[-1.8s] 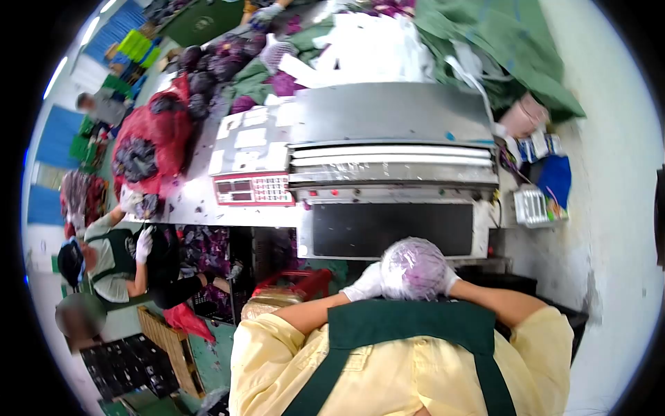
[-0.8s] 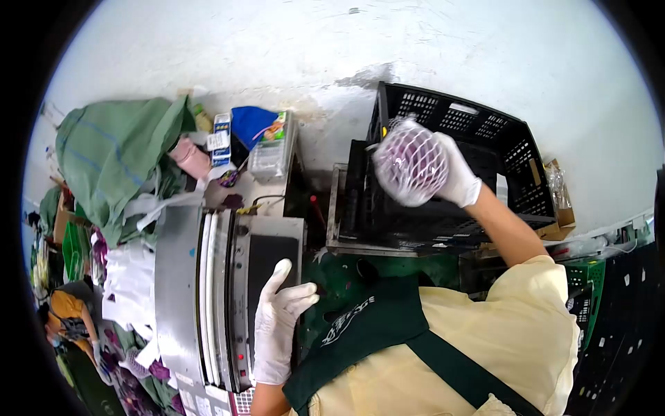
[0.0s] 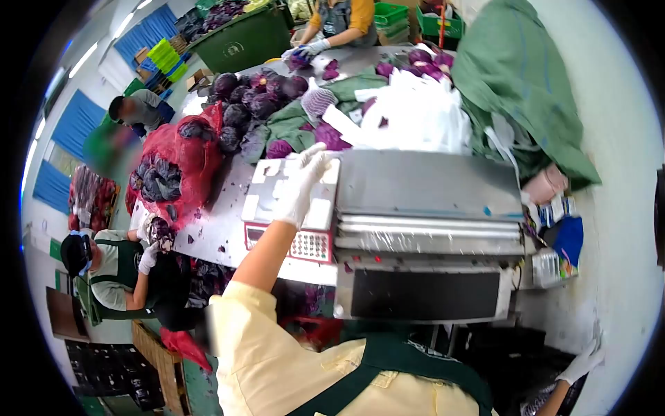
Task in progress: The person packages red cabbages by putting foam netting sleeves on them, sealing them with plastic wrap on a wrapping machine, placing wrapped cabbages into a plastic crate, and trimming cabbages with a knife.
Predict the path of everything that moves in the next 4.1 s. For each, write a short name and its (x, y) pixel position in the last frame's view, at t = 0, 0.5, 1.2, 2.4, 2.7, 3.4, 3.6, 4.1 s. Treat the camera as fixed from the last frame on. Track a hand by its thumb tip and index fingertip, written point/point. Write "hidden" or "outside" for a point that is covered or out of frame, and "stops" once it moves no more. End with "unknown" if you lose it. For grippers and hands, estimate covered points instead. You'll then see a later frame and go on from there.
red cabbage in foam net: (318, 101) (319, 104) (318, 74) (443, 184) (445, 168) (456, 180) stops
clear plastic wrap: (428, 239) (428, 239) (428, 239) (428, 239) (428, 239) (428, 239) (442, 232) (478, 177)
left hand: (322, 154)/(324, 148) (306, 94)/(297, 102) (272, 81)/(293, 84) (440, 122)/(445, 123) (429, 133)/(438, 139) (354, 225)/(377, 207) (402, 224)/(427, 220) (450, 193)/(460, 129)
right hand: (595, 342)/(602, 336) (384, 91)/(382, 92) (334, 52)/(323, 60) (452, 117)/(450, 128) (469, 140)/(452, 144) (519, 223)/(503, 206) (504, 232)/(496, 227) (529, 152)/(524, 138)

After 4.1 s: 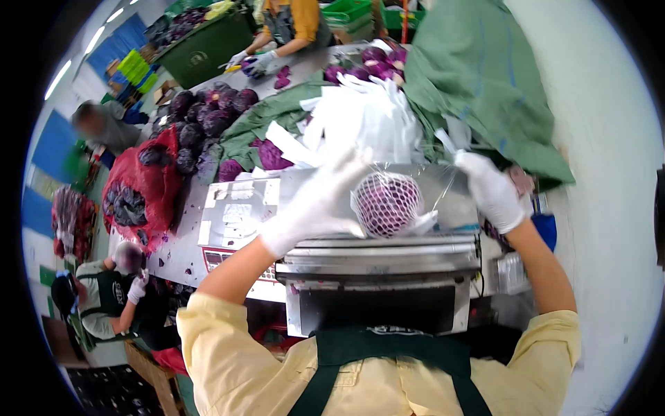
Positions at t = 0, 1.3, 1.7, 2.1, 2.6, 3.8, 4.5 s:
red cabbage in foam net: (387, 204) (376, 358) (398, 378) (382, 389) (318, 388) outside hidden
clear plastic wrap: (416, 198) (373, 301) (382, 267) stops
left hand: (362, 234)/(370, 161) (316, 358)/(324, 366) (367, 384)/(371, 383) (385, 388)/(393, 377) (261, 363)/(303, 368) (453, 372)/(461, 362) (259, 153)/(252, 154)
right hand: (470, 172)/(461, 157) (439, 364)/(435, 373) (409, 398)/(406, 405) (336, 378)/(332, 383) (311, 357)/(307, 360) outside (501, 317)/(506, 304)

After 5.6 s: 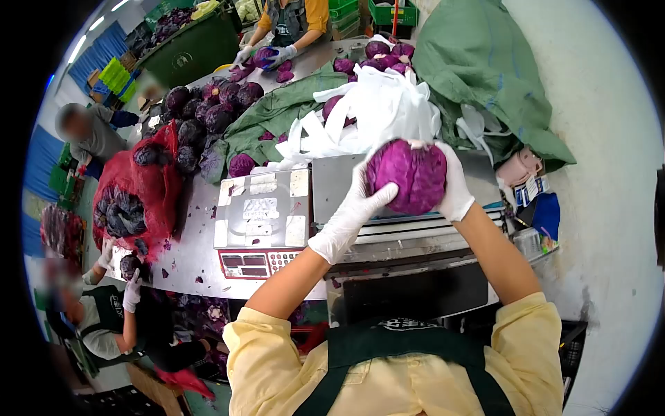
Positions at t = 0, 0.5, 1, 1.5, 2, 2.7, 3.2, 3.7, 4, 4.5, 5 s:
red cabbage: (406, 177) (428, 224) (427, 227) (427, 227) (427, 227) (427, 227) (422, 189) (411, 333) (437, 310) (437, 185) (433, 186)
white foam net sleeve: hidden hidden (410, 165) (465, 351) (486, 381) (444, 237) (421, 177) (410, 333) (436, 308) (437, 188) (433, 186)
left hand: (392, 181)/(375, 157) (373, 136)/(357, 127) (436, 148)/(448, 123) (450, 334)/(425, 283) (480, 349)/(477, 338) (410, 218)/(407, 217) (391, 170)/(395, 168) (383, 269)/(407, 266) (381, 268)/(412, 267) (428, 164)/(427, 144) (410, 149)/(425, 154)
right hand: (433, 144)/(411, 143) (446, 185)/(426, 185) (515, 214)/(516, 174) (472, 309)/(474, 309) (499, 352)/(474, 317) (483, 243)/(474, 236) (453, 168)/(439, 166) (441, 272)/(420, 271) (476, 258)/(444, 261) (460, 155)/(445, 149) (454, 165)/(442, 165)

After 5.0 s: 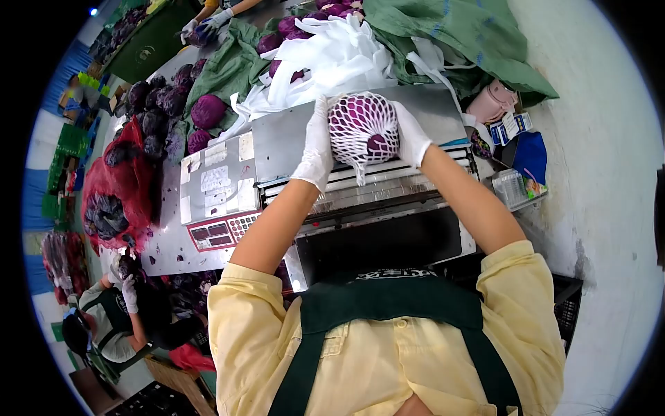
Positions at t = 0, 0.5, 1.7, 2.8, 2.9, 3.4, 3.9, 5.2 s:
red cabbage: (364, 129) (370, 123) (386, 211) (396, 287) (394, 291) (360, 344) (459, 293) hidden
white foam net sleeve: (364, 129) (370, 125) (386, 211) (396, 287) (394, 291) (360, 344) (459, 293) hidden
red cabbage: (209, 111) (209, 111) (209, 111) (209, 111) (209, 111) (209, 111) (209, 111) (193, 121)
clear plastic wrap: (374, 196) (374, 196) (346, 218) (364, 192) stops
left hand: (321, 95)/(346, 97) (286, 204)/(313, 179) (351, 175)/(373, 194) (359, 299)/(366, 301) (381, 294)/(385, 294) (333, 320)/(361, 296) (493, 258)/(497, 265) (193, 124)/(171, 136)
right hand: (385, 102)/(370, 105) (462, 166)/(440, 158) (429, 218)/(401, 200) (428, 274)/(429, 285) (406, 283)/(402, 287) (347, 305)/(329, 312) (521, 291)/(497, 271) (578, 304)/(582, 302)

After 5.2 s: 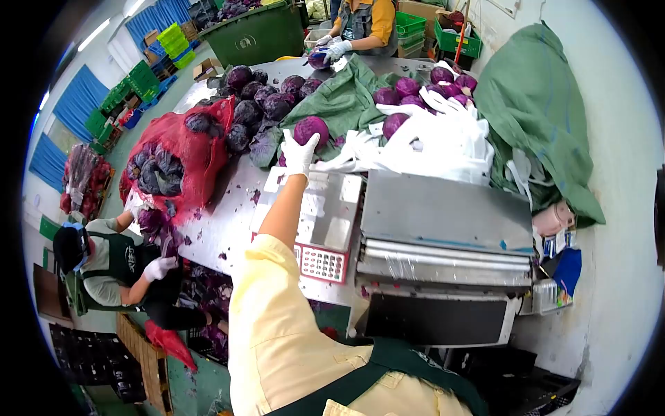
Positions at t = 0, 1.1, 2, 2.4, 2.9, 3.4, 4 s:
red cabbage: (311, 132) (315, 196) (319, 189) stops
white foam net sleeve: hidden (477, 173) (471, 318) (407, 362) (516, 248) (457, 296) (528, 225)
left hand: (318, 138)/(284, 135) (334, 206)/(290, 177) (454, 321)/(448, 301) (462, 352)/(463, 345) (341, 258)/(311, 236) (293, 248)/(299, 246) (294, 269)/(300, 266)
right hand: (575, 398)/(578, 397) (488, 172)/(491, 172) (476, 320)/(473, 312) (471, 357)/(456, 335) (459, 270)/(455, 276) (402, 224)/(400, 229) (517, 244)/(515, 245)

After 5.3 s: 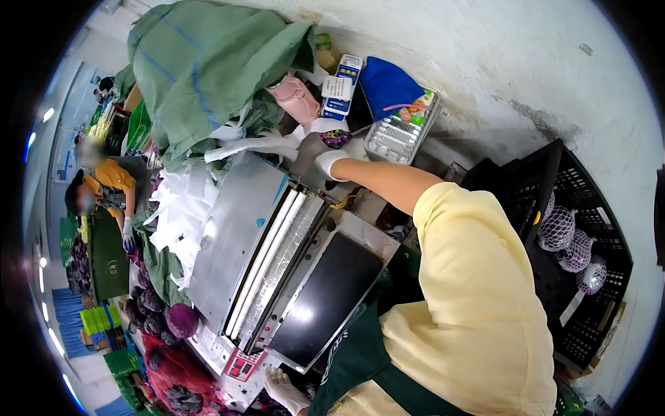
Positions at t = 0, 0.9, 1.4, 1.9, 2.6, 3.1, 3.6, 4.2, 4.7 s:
red cabbage: (181, 320) (181, 320) (181, 320) (181, 320) (181, 320) (181, 320) (203, 345) outside outside
knife: hidden hidden hidden hidden (431, 84) (171, 369) (194, 349) (214, 411) (227, 414)
left hand: (264, 374)/(267, 367) (261, 361)/(265, 355) (262, 364)/(266, 358) (290, 405)/(291, 401) (284, 414)/(285, 411) (209, 387)/(209, 383) (194, 351)/(199, 341) outside/(232, 415) outside
right hand: (325, 172)/(327, 168) (293, 151)/(285, 145) (382, 127)/(384, 109) (410, 134)/(389, 119) (424, 58)/(420, 51) (205, 384)/(199, 375) (190, 357)/(196, 349) outside/(224, 413) outside/(235, 415)

